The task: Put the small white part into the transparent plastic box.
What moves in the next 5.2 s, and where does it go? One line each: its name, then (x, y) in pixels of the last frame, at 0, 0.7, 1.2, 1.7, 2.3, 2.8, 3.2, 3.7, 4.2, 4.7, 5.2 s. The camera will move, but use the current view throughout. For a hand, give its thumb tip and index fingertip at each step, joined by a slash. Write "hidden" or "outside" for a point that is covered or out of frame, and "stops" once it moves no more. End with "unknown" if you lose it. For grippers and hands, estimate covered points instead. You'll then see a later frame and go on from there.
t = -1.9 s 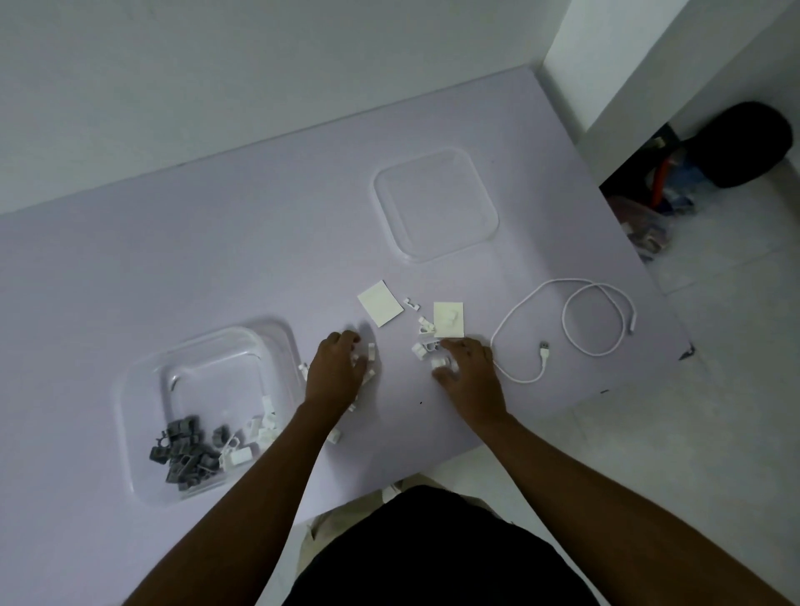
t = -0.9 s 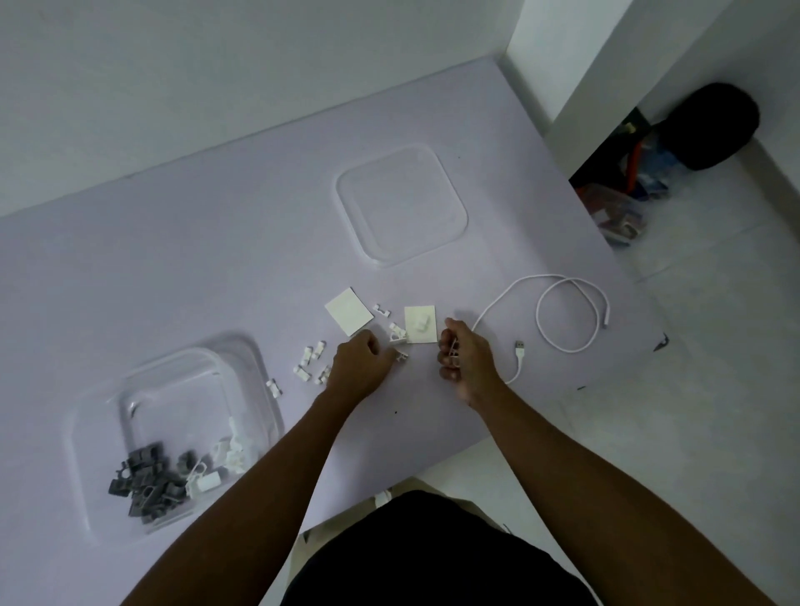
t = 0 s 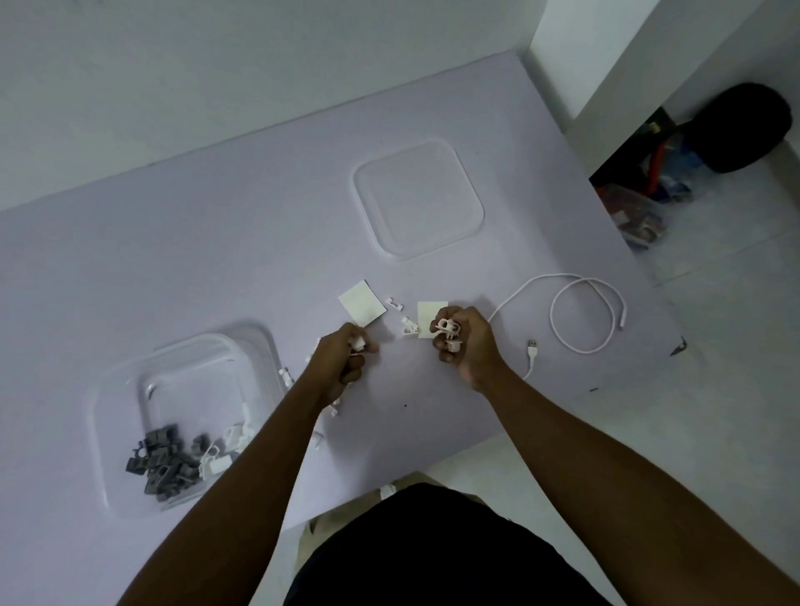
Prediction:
handful of white plastic clips: (449, 332) (409, 339) (418, 357) (341, 371) (263, 388) (204, 441) (220, 455) (235, 441) stops
handful of white plastic clips: (358, 345) hidden hidden (232, 420) (233, 453) stops
handful of small white parts: hidden hidden hidden hidden hidden hidden hidden hidden hidden (421, 338) (371, 374)
left hand: (361, 337)/(365, 344) (316, 429)/(317, 423) (329, 428)/(324, 423) (225, 434)/(218, 427) (212, 469)/(225, 441) (105, 429)/(77, 408) (107, 453)/(76, 411) (167, 388)/(145, 364) (321, 358)/(306, 321) (338, 374)/(322, 343) (333, 386)/(311, 359)
right hand: (453, 317)/(443, 321) (407, 347)/(403, 333) (409, 363)/(413, 353) (320, 354)/(323, 361) (230, 369)/(236, 377) (180, 456)/(200, 437) (206, 462)/(218, 443) (281, 381)/(281, 383) (381, 324)/(381, 296) (424, 338)/(418, 324) (367, 389)/(362, 361)

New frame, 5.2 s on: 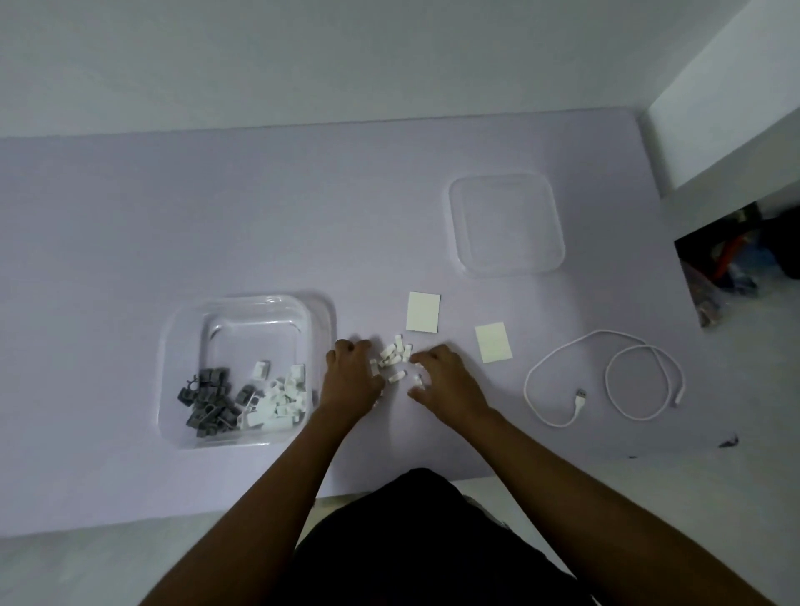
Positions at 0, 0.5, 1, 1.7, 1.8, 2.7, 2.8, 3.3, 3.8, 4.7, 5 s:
handful of small white parts: (381, 364) (382, 385) (372, 375) (358, 359) (358, 365) (355, 377) (358, 372) (389, 384) (392, 363) (383, 361) (384, 354)
handful of small white parts: (419, 377) (424, 377) (427, 370) (433, 354) (428, 355) (391, 359) (393, 356) (445, 349) (477, 353) (438, 360) (421, 353)
left hand: (381, 378)/(366, 346) (381, 401)/(376, 385) (369, 382)/(371, 370) (353, 351)/(363, 354) (355, 344)/(366, 355) (363, 348)/(367, 366) (363, 352)/(366, 369) (418, 397)/(388, 369) (405, 379)/(401, 357) (383, 350)/(383, 358) (380, 344)/(374, 354)
right hand: (412, 390)/(413, 362) (423, 381)/(420, 373) (426, 376)/(427, 373) (420, 334)/(424, 350) (415, 334)/(421, 353) (385, 365)/(392, 354) (386, 362)/(394, 353) (450, 334)/(440, 342) (457, 339)/(460, 355) (410, 369)/(424, 352) (405, 361)/(423, 354)

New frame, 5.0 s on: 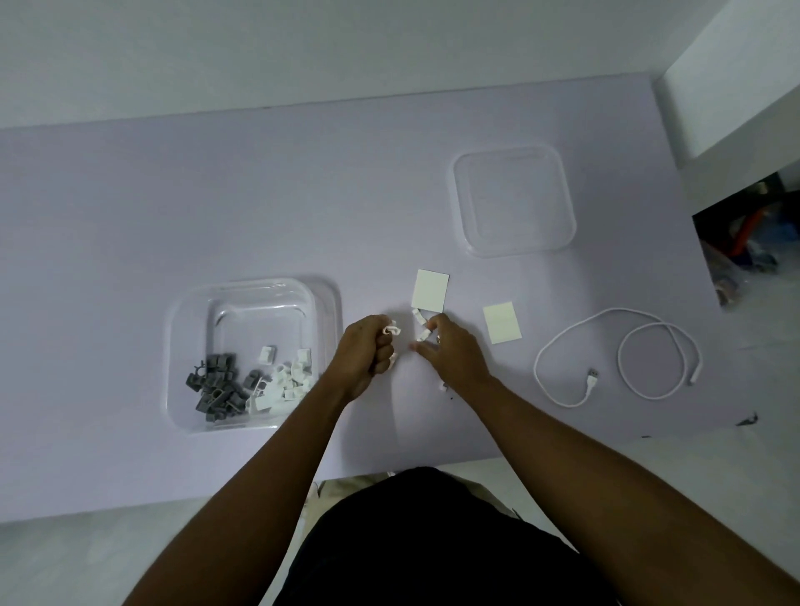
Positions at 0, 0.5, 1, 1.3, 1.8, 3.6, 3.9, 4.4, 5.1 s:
handful of small white parts: (390, 335) (389, 334) (373, 334) hidden hidden hidden hidden (281, 321) (281, 321)
handful of small white parts: (429, 334) (467, 352) (475, 358) hidden hidden (403, 323) (386, 307) (264, 321) (249, 320)
left hand: (387, 324)/(380, 335) (402, 323)/(394, 331) (400, 331)/(401, 323) (401, 317)/(397, 344) (408, 353)/(383, 356) (213, 336)/(222, 335) (220, 321)/(224, 323) (161, 292)/(165, 286) (171, 290)/(203, 287)
right hand: (412, 343)/(430, 335) (460, 327)/(456, 344) (464, 334)/(465, 349) (450, 345)/(472, 372) (436, 375)/(448, 389) (390, 320)/(399, 320) (358, 297)/(355, 299) (234, 309)/(227, 309) (234, 295)/(224, 308)

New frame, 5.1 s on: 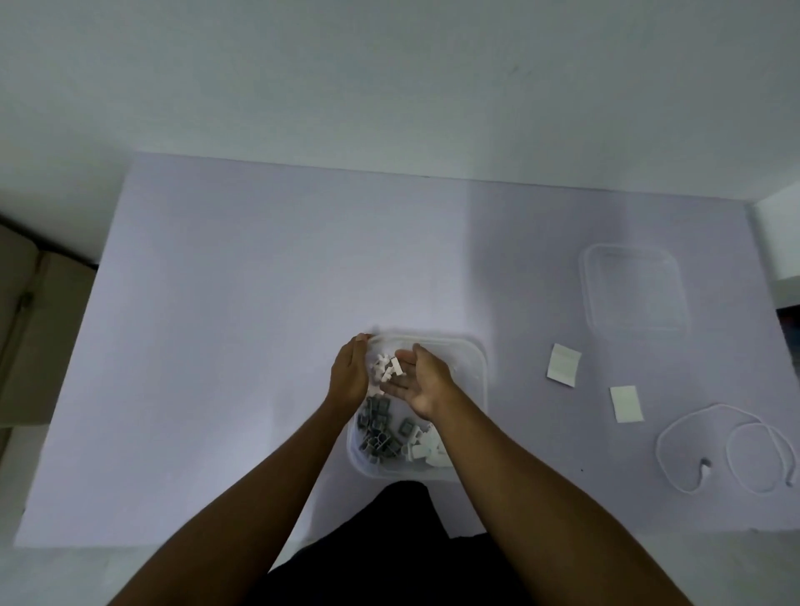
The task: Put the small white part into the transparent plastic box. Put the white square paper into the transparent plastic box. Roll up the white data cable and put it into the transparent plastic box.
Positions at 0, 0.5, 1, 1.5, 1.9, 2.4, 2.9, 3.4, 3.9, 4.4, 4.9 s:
handful of small white parts: (392, 367) (444, 366) stops
white square paper: (564, 365) (564, 365) (565, 364) (561, 373) (543, 356) (464, 372) (482, 375) (475, 375) stops
white square paper: (626, 404) (626, 404) (622, 397) (610, 401) (590, 379) (504, 379) (510, 383) (505, 389) stops
white data cable: (726, 447) (726, 447) (726, 447) (726, 447) (726, 447) (726, 447) (726, 447) (726, 447) (751, 448) outside outside
left hand: (360, 338)/(381, 338) (417, 334)/(427, 340) (581, 368)/(581, 336) (578, 369)/(575, 355) (568, 351)/(567, 366) (477, 373)/(468, 381) (489, 374)/(472, 363) (618, 410)/(608, 406) (674, 436)/(696, 416) outside outside
right hand: (410, 349)/(392, 358) (515, 344)/(492, 349) (617, 404)/(630, 397) (611, 413)/(631, 400) (608, 385)/(601, 381) (519, 392)/(521, 395) (538, 391)/(533, 385) (653, 460)/(647, 446) (699, 465)/(700, 482) outside outside

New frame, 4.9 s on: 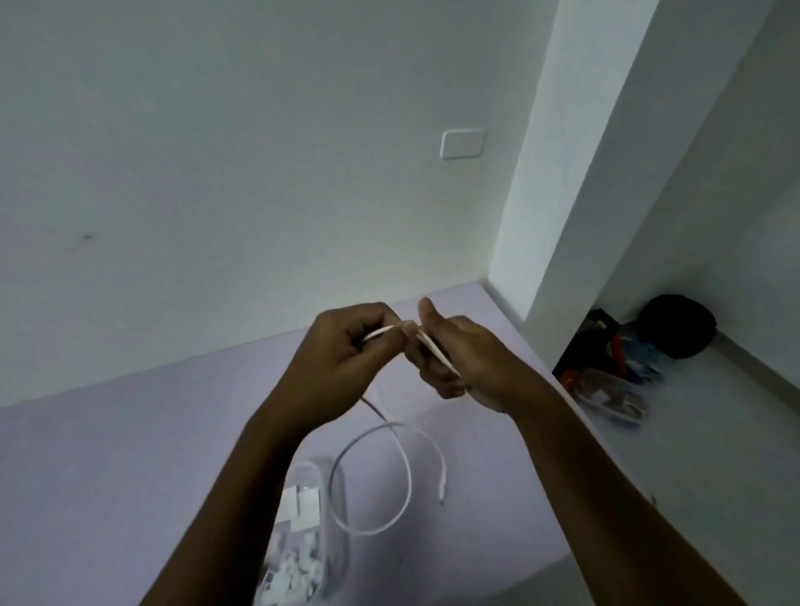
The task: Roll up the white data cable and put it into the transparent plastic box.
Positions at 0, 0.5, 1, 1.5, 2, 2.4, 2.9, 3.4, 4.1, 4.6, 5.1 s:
white data cable: (388, 431) (388, 359) (290, 388) (237, 366) (269, 383) (260, 389) (228, 430) (209, 427) (232, 416) (235, 417) (244, 404)
left hand: (413, 327)/(411, 354) (370, 392)/(335, 432) (229, 370)/(213, 403) (127, 411)/(95, 449) (165, 413)/(161, 450) (155, 427)/(164, 432) (151, 415)/(173, 423) (123, 368)/(112, 421) (149, 386)/(154, 361) (143, 378)/(157, 395) (161, 389)/(186, 392)
right hand: (423, 297)/(422, 360) (443, 259)/(421, 289) (280, 353)/(295, 423) (171, 376)/(192, 415) (239, 325)/(215, 348) (203, 434)/(182, 418) (163, 467)/(149, 478) (182, 407)/(183, 396) (198, 386)/(195, 367) (192, 394)/(192, 369) (190, 376)/(196, 362)

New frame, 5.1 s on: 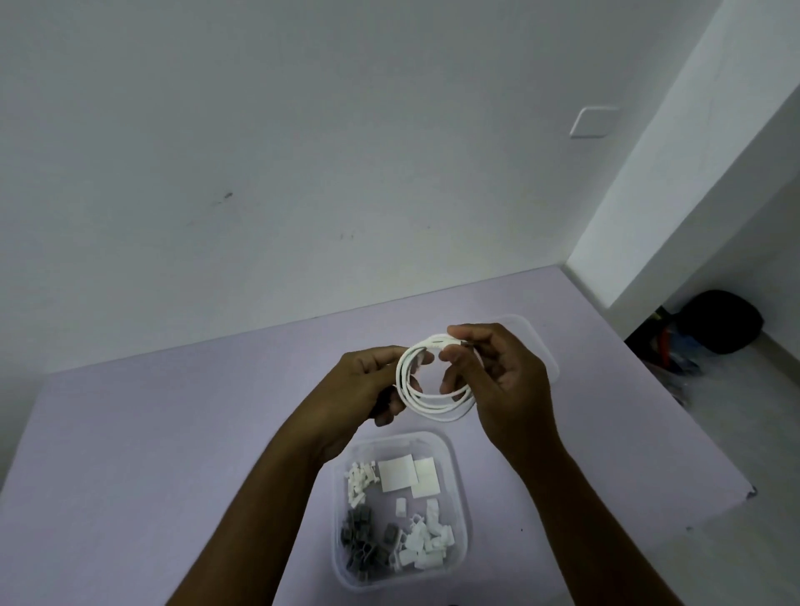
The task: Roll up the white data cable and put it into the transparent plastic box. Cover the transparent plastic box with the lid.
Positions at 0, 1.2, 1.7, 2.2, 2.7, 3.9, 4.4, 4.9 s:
white data cable: (436, 377) (423, 378) (422, 360) (425, 361) (419, 366) (394, 507) (399, 502) hidden
transparent plastic lid: (528, 341) (528, 341) (528, 341) (528, 341) (528, 341) (528, 341) (528, 341) (548, 323)
left hand: (410, 360)/(437, 365) (397, 374)/(398, 394) (388, 353)/(394, 378) (393, 351)/(391, 377) (398, 373)/(380, 384) (373, 487)/(379, 494) (413, 406)/(410, 405) (484, 357)/(464, 370)
right hand: (454, 350)/(453, 336) (460, 340)/(460, 336) (464, 344)/(438, 353) (449, 359)/(436, 344) (428, 382)/(429, 350) (412, 499)/(403, 490) (461, 413)/(459, 416) (540, 368)/(552, 354)

